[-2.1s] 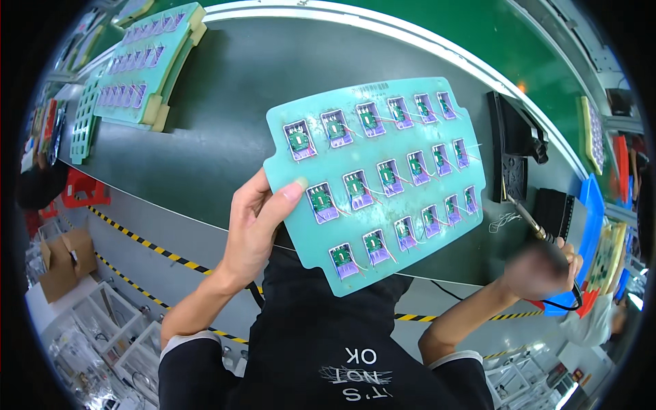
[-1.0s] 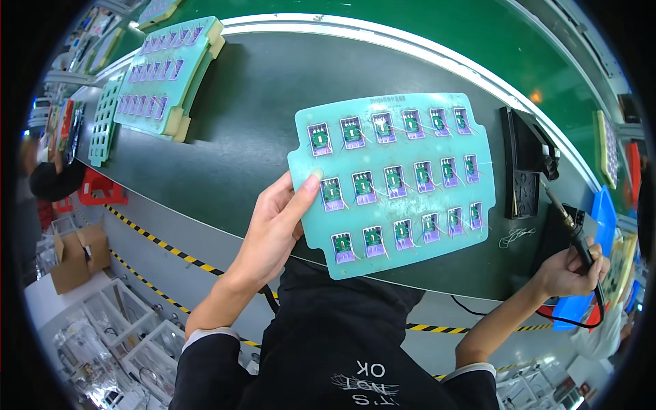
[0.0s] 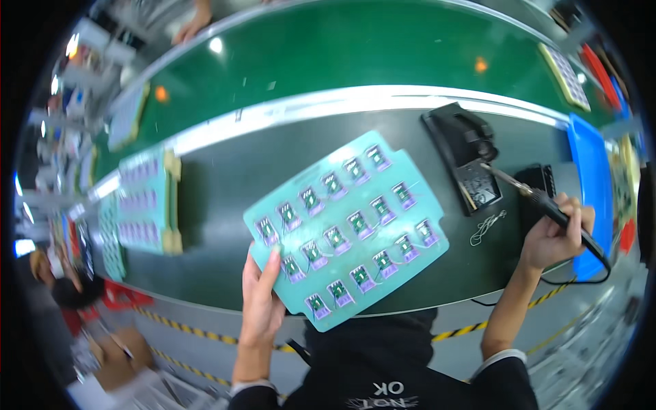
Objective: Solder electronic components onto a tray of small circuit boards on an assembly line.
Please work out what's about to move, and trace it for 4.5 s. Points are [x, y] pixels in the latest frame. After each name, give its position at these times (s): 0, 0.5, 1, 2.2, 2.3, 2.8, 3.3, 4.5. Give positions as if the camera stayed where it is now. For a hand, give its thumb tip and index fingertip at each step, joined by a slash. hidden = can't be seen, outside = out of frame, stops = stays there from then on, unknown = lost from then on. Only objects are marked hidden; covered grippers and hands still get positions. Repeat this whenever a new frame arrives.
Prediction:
teal tray of circuit boards: [346, 231] [302, 72] [350, 36] [165, 92] [147, 104] stops
soldering iron: [545, 205] [558, 228] [554, 230] [535, 216] [537, 214] [529, 201] [528, 188] [518, 190]
teal perforated cover plate: [141, 201] [141, 201] [141, 201] [131, 151] [97, 224] [120, 232] [118, 233] [121, 241]
left hand: [277, 248]/[279, 231] [278, 82]/[288, 73] [364, 58]/[376, 72] [98, 219]/[107, 204] [89, 276]/[91, 262] [112, 271]/[120, 277] [119, 271]/[129, 273] [137, 247]/[144, 233]
right hand: [580, 211]/[569, 221] [567, 215]/[564, 225] [559, 213]/[557, 225] [562, 230]/[559, 232] [566, 232]/[559, 236] [560, 211]/[551, 209] [557, 195]/[553, 195] [545, 201]/[539, 201]

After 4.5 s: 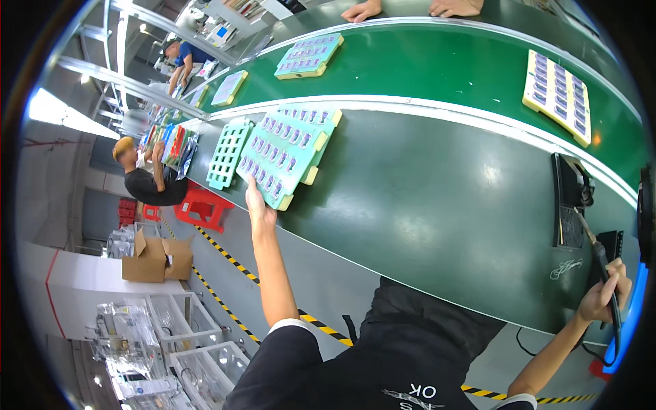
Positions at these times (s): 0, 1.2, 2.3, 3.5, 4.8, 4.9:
soldering iron: [601, 258] [609, 267] [609, 267] [617, 257] [603, 265] [603, 269]
teal tray of circuit boards: [284, 152] [445, 217] [441, 229] [440, 226] [435, 222] [436, 221]
left hand: [245, 177]/[256, 168] [455, 154]/[447, 150] [435, 149]/[437, 157] [436, 153]/[436, 152] [467, 154]/[485, 146] [464, 152]/[479, 143]
right hand: [616, 275]/[612, 274] [626, 284]/[621, 284] [628, 280]/[619, 287] [631, 277]/[629, 279] [624, 287]/[617, 290] [625, 292]/[617, 291]

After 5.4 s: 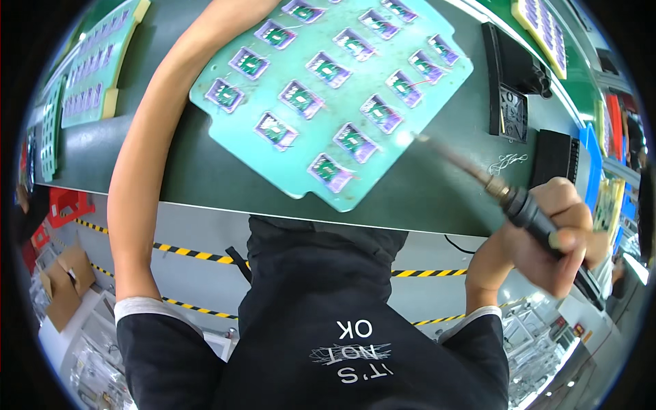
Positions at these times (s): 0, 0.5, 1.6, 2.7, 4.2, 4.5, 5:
soldering iron: [521, 208] [426, 238] [423, 228] [424, 226] [426, 230] [516, 208] [453, 208]
teal tray of circuit boards: [330, 74] [328, 87] [337, 85] [337, 85] [337, 85] [337, 85] [319, 85]
right hand: [570, 260]/[561, 241] [473, 323]/[476, 264] [469, 309]/[473, 249] [473, 311]/[468, 250] [467, 314]/[455, 257] [567, 306]/[559, 250] [520, 298]/[514, 240]

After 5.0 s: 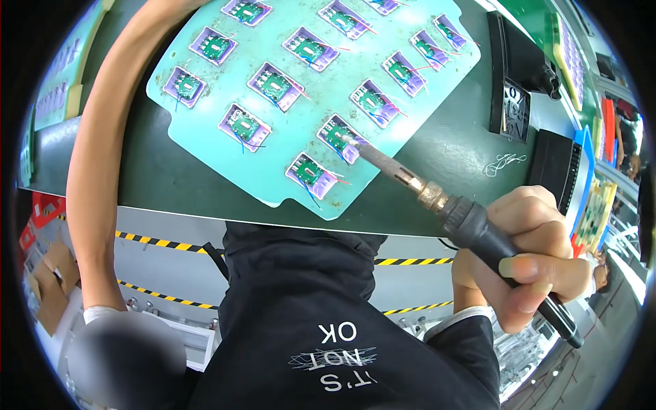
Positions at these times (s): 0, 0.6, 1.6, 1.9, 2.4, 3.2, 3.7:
soldering iron: [467, 225] [456, 214] [484, 213] [453, 204] stops
right hand: [530, 322]/[526, 261] [508, 315]/[503, 238] [542, 295]/[534, 248] [517, 310]/[512, 240] [510, 299]/[505, 238] [509, 301]/[509, 239] [500, 312]/[506, 239]

